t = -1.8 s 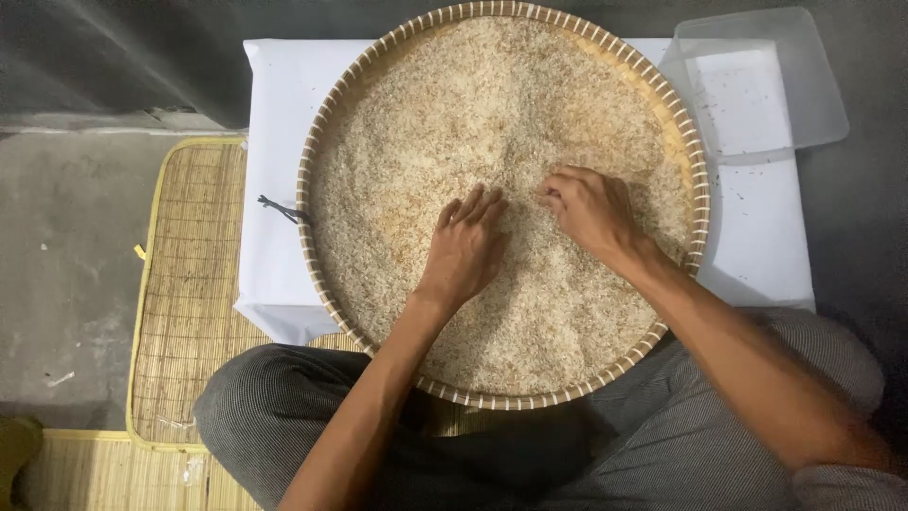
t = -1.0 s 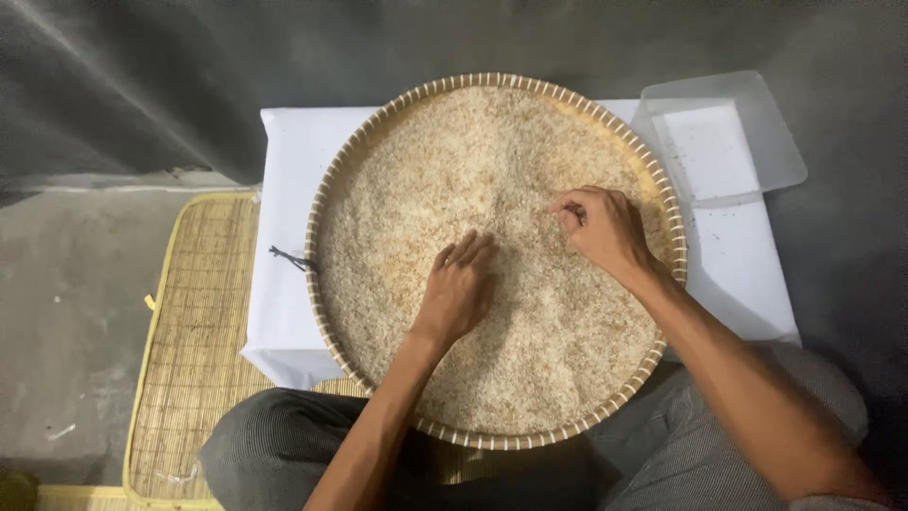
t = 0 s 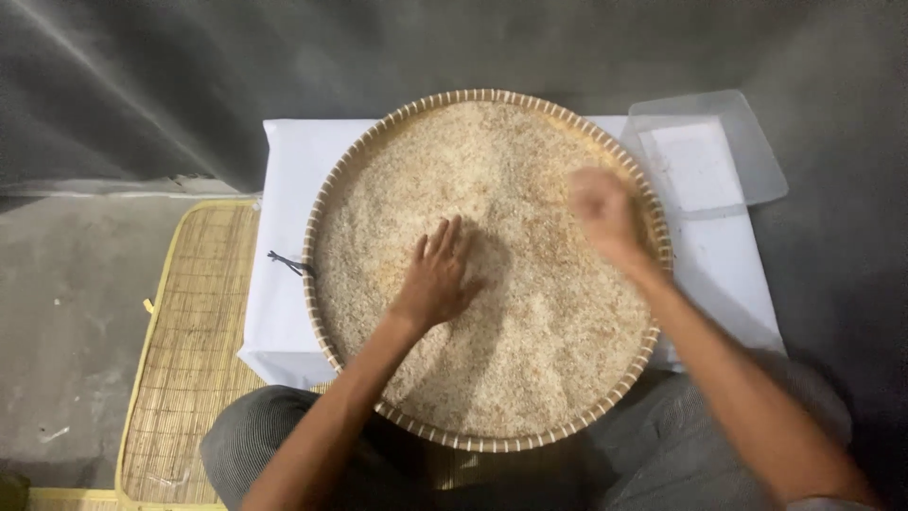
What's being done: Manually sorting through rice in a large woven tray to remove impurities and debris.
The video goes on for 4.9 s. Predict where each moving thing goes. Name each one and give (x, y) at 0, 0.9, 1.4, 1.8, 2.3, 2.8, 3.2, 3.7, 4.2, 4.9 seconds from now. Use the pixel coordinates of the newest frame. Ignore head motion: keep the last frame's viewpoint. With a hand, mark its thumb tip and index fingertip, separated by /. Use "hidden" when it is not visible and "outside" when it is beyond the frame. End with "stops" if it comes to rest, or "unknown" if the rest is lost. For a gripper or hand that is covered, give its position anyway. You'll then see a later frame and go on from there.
left hand: (488, 284)/(474, 231) (492, 269)/(466, 213) (492, 273)/(480, 252) (452, 260)/(466, 233) (446, 235)/(448, 236) (485, 253)/(460, 229) (450, 240)/(452, 232) (458, 250)/(459, 237) (457, 250)/(463, 239) (457, 245)/(458, 230)
right hand: (571, 196)/(568, 182) (507, 263)/(493, 209) (496, 259)/(485, 249) (521, 202)/(515, 225) (534, 193)/(550, 226) (540, 228)/(517, 210) (533, 218)/(534, 210) (562, 198)/(558, 176) (560, 204)/(556, 200) (711, 138)/(706, 134)

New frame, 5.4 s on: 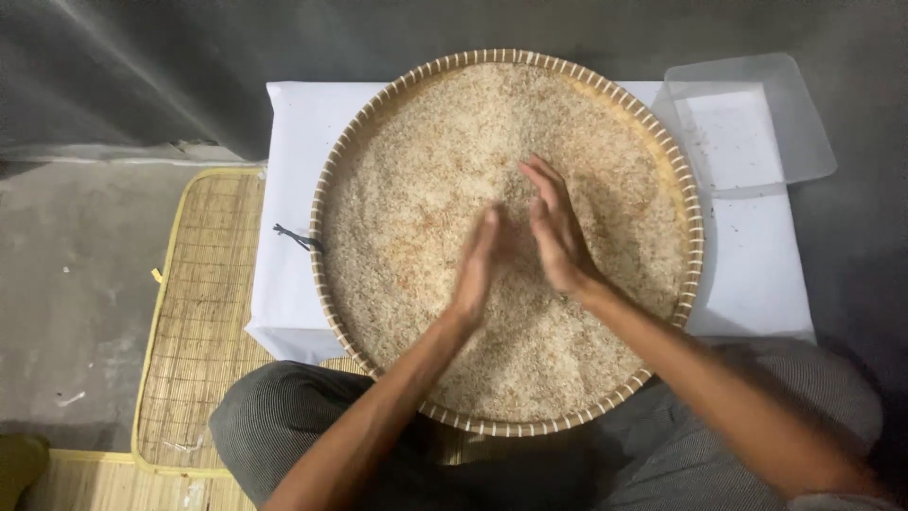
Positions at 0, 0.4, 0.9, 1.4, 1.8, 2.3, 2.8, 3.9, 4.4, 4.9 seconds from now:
handful of rice: hidden hidden hidden hidden hidden (494, 221) (506, 113) (536, 96) (538, 116) hidden
left hand: (493, 208)/(499, 203) (434, 176)/(470, 185) (496, 233)/(494, 216) (501, 237)/(499, 220) (524, 247)/(467, 194) (478, 214)/(467, 187) (491, 116)/(470, 70) (495, 74)/(479, 9) (502, 78)/(478, 8) (497, 82)/(476, 10)
right hand: (528, 189)/(516, 157) (500, 231)/(490, 177) (755, 198)/(727, 194) (722, 174)/(715, 180) (564, 214)/(609, 174) (515, 207)/(506, 179) (537, 140)/(511, 121) (563, 137)/(527, 104) (554, 142)/(514, 96) (544, 136)/(497, 76)

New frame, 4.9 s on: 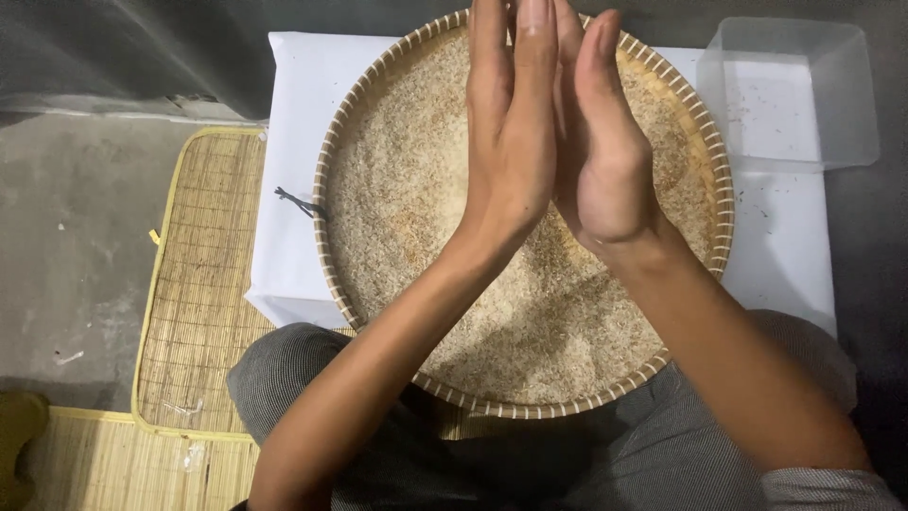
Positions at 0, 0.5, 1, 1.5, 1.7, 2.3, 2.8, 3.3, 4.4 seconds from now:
left hand: (539, 30)/outside (490, 208)/(489, 175) (487, 225)/(491, 212) (490, 218)/(501, 207) (492, 203)/(496, 191) (491, 210)/(492, 206) (511, 212)/(517, 202) (471, 186)/(482, 183) (514, 212)/(518, 210)
right hand: (589, 96)/(537, 25) (579, 200)/(558, 166) (553, 215)/(539, 205) (612, 164)/(606, 148) (783, 108)/(767, 92) (570, 219)/(555, 212) (599, 170)/(593, 157) (766, 136)/(790, 99) (577, 185)/(573, 165)

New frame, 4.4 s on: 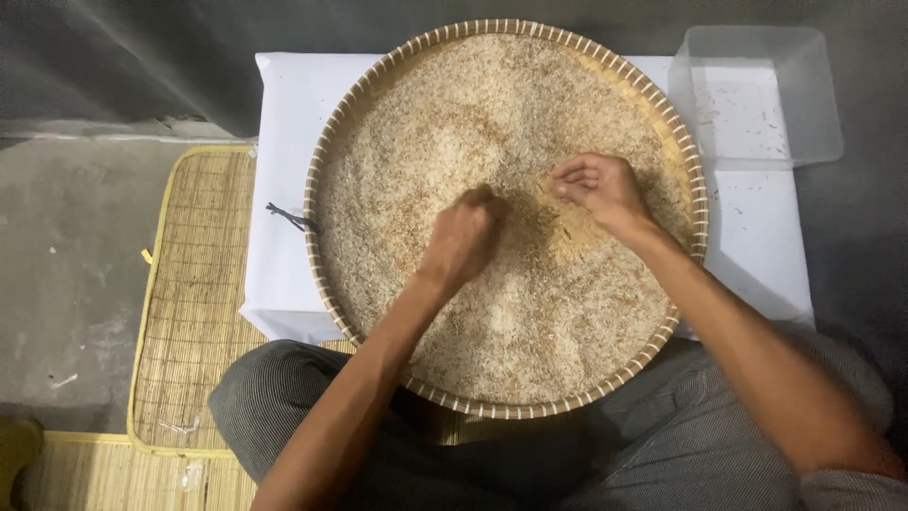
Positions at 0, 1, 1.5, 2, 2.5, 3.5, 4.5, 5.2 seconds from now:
left hand: (501, 217)/(505, 215) (516, 259)/(514, 265) (507, 233)/(512, 222) (550, 285)/(539, 251) (558, 287)/(543, 245) (525, 264)/(519, 219) (537, 259)/(501, 231) (527, 256)/(508, 221)
right hand: (562, 189)/(557, 170) (710, 124)/(680, 116) (563, 223)/(553, 216) (562, 206)/(555, 192) (699, 109)/(693, 99) (663, 175)/(653, 175) (813, 116)/(808, 78) (573, 159)/(564, 157)

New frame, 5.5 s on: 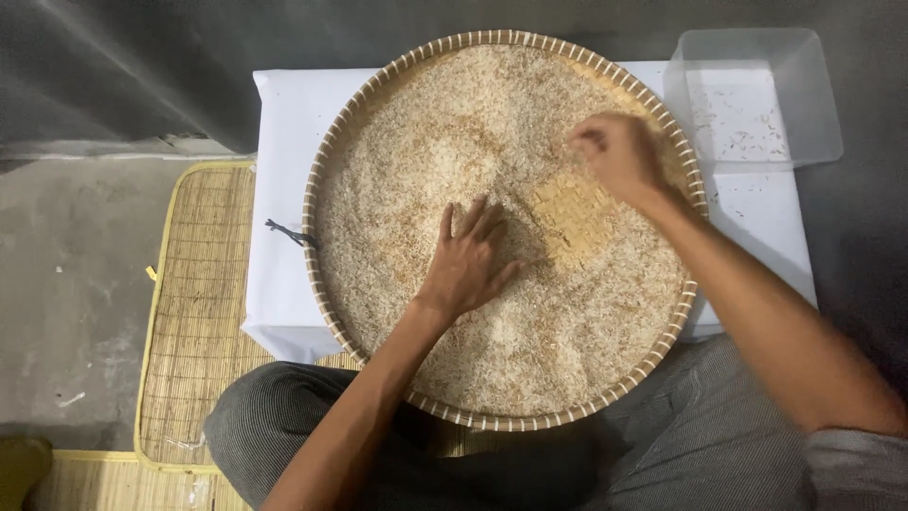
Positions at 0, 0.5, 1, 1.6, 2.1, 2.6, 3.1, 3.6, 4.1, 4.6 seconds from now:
left hand: (523, 263)/(503, 226) (501, 225)/(500, 242) (437, 220)/(445, 218) (468, 232)/(473, 216) (487, 244)/(500, 227) (557, 292)/(509, 291) (552, 269)/(537, 219) (525, 270)/(514, 231) (535, 275)/(536, 248) (556, 292)/(511, 274)
right hand: (576, 142)/(572, 139) (850, 83)/(837, 78) (610, 185)/(601, 192) (543, 233)/(538, 232) (567, 205)/(561, 192) (627, 156)/(624, 149) (643, 158)/(634, 134) (560, 242)/(548, 236) (587, 207)/(573, 198) (810, 119)/(808, 81)

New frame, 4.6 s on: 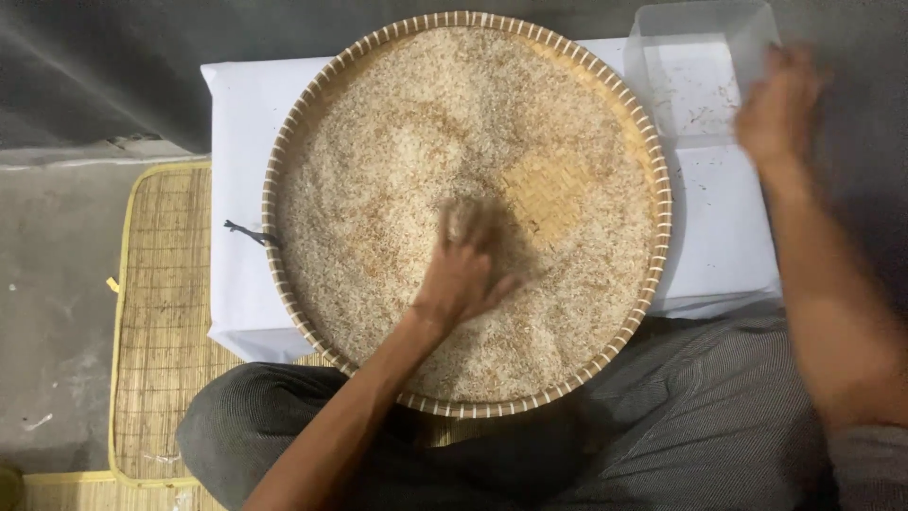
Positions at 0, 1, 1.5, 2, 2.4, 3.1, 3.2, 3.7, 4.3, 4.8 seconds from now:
left hand: (531, 275)/(487, 260) (521, 262)/(492, 217) (526, 270)/(515, 209) (493, 240)/(465, 179) (495, 243)/(466, 183) (500, 239)/(468, 186) (502, 238)/(469, 187) (501, 242)/(464, 178) (498, 241)/(463, 178) (511, 243)/(464, 175)
right hand: (771, 92)/(768, 54) (635, 140)/(629, 119) (788, 79)/(784, 58) (506, 134)/(507, 140) (457, 129)/(449, 134) (464, 119)/(455, 109) (465, 113)/(458, 95) (681, 79)/(672, 67) (732, 97)/(717, 75) (691, 101)/(677, 82)

